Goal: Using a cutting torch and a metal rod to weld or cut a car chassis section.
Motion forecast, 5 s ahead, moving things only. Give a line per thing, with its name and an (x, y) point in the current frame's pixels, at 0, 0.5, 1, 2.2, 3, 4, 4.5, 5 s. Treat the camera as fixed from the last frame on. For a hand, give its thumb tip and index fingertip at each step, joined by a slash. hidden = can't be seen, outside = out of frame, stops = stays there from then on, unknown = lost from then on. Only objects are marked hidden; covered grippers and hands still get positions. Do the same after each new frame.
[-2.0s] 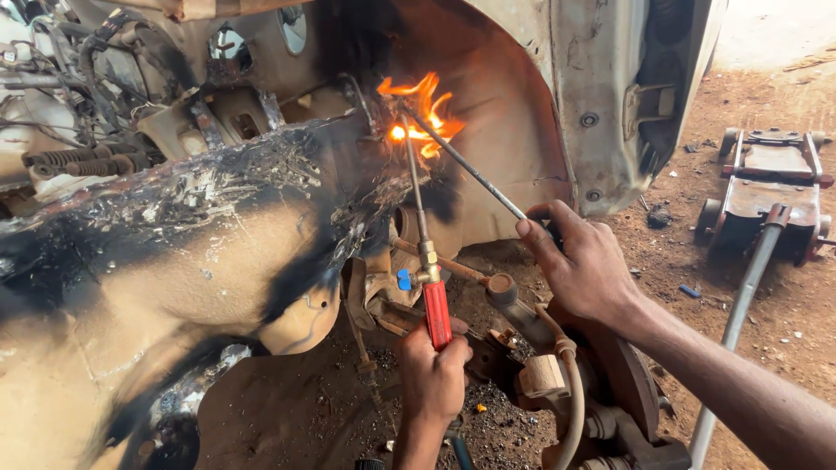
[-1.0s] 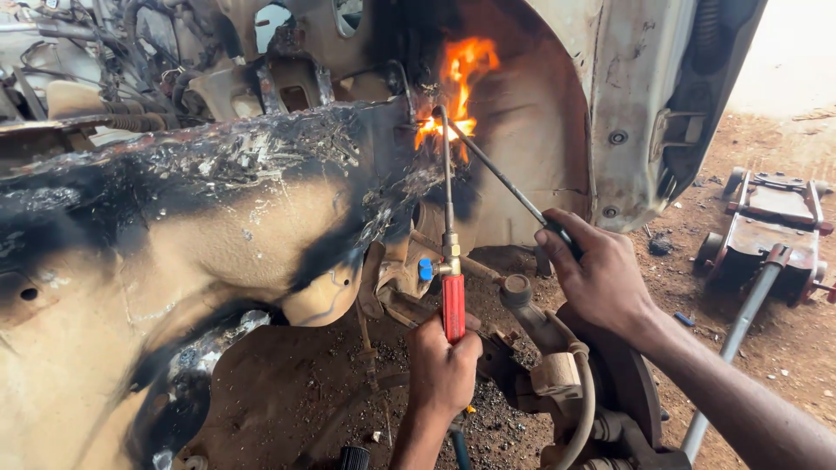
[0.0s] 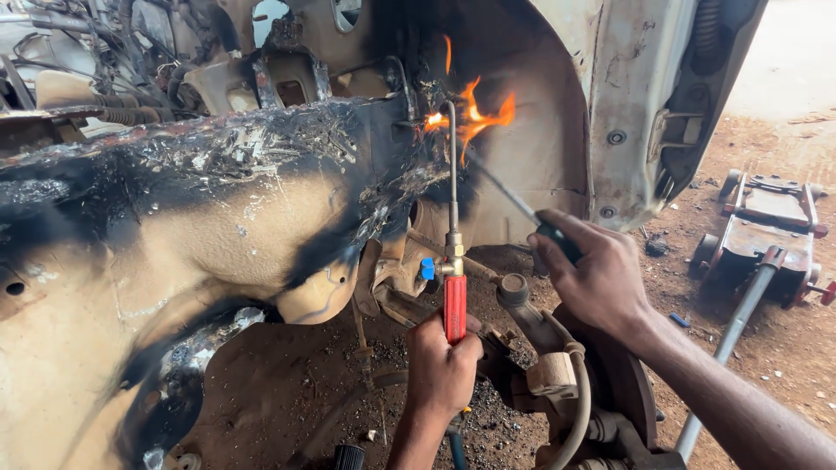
long screwdriver with dark green handle: (521, 205) (520, 200) (527, 192) (512, 189) (509, 180) (503, 185) (514, 215) (514, 213)
right hand: (536, 241)/(545, 212) (530, 239)/(541, 210) (537, 237)/(546, 205) (539, 235)/(549, 208) (530, 231)/(538, 200) (536, 232)/(546, 202) (535, 240)/(548, 223) (541, 244)/(548, 231)

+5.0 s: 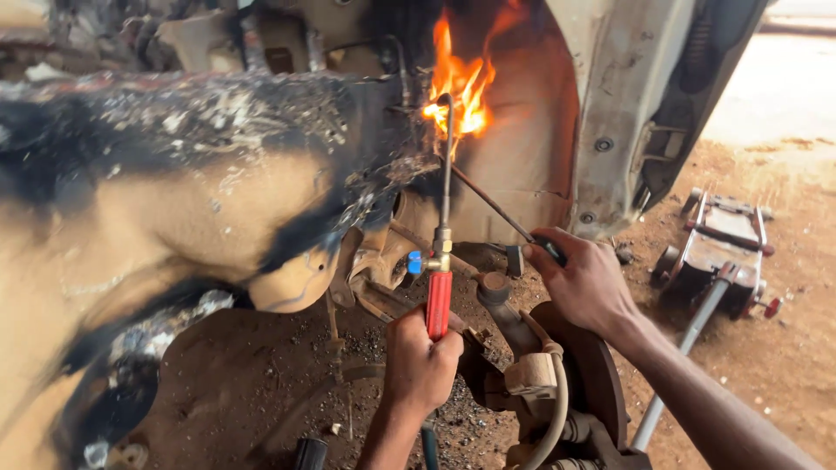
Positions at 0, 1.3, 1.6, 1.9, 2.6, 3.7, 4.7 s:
gas torch with red handle: (443, 243) (424, 256) (420, 254) (425, 260) (430, 262) (428, 261) (420, 243)
long screwdriver with dark green handle: (504, 215) (527, 187) (527, 214) (515, 189) (511, 177) (492, 164) (478, 154)
left hand: (449, 336)/(454, 335) (443, 354)/(448, 340) (439, 355)/(443, 341) (443, 358)/(446, 345) (446, 361)/(449, 346) (442, 359)/(446, 349) (445, 342)/(448, 329)
right hand: (529, 248)/(535, 237) (556, 225)/(553, 220) (551, 242)/(553, 239) (544, 227)/(544, 215) (534, 220)/(540, 204) (514, 202)/(522, 197) (507, 205)/(523, 209)

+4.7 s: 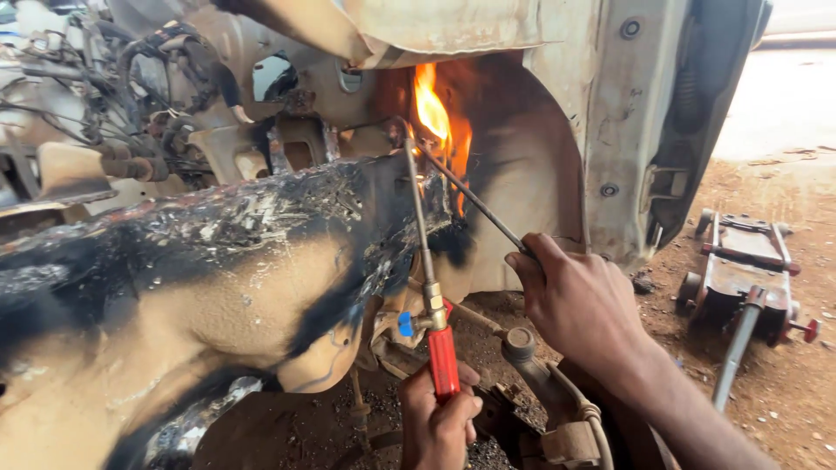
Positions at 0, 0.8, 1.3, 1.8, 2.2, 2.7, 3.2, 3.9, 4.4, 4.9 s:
gas torch with red handle: (434, 298) (426, 300) (431, 302) (440, 301) (441, 297) (457, 303) (458, 304) (462, 299) stops
long screwdriver with dark green handle: (483, 209) (478, 205) (542, 235) (506, 239) (510, 232) (525, 236) (517, 245) (524, 229) (515, 232) (529, 242)
right hand: (518, 257)/(534, 257) (506, 254)/(509, 250) (559, 271)/(566, 264) (542, 287)/(554, 288) (546, 271)/(550, 265) (553, 277)/(558, 267) (554, 282)/(556, 269) (549, 269)/(554, 248) (547, 270)/(555, 247) (553, 278)/(558, 243)

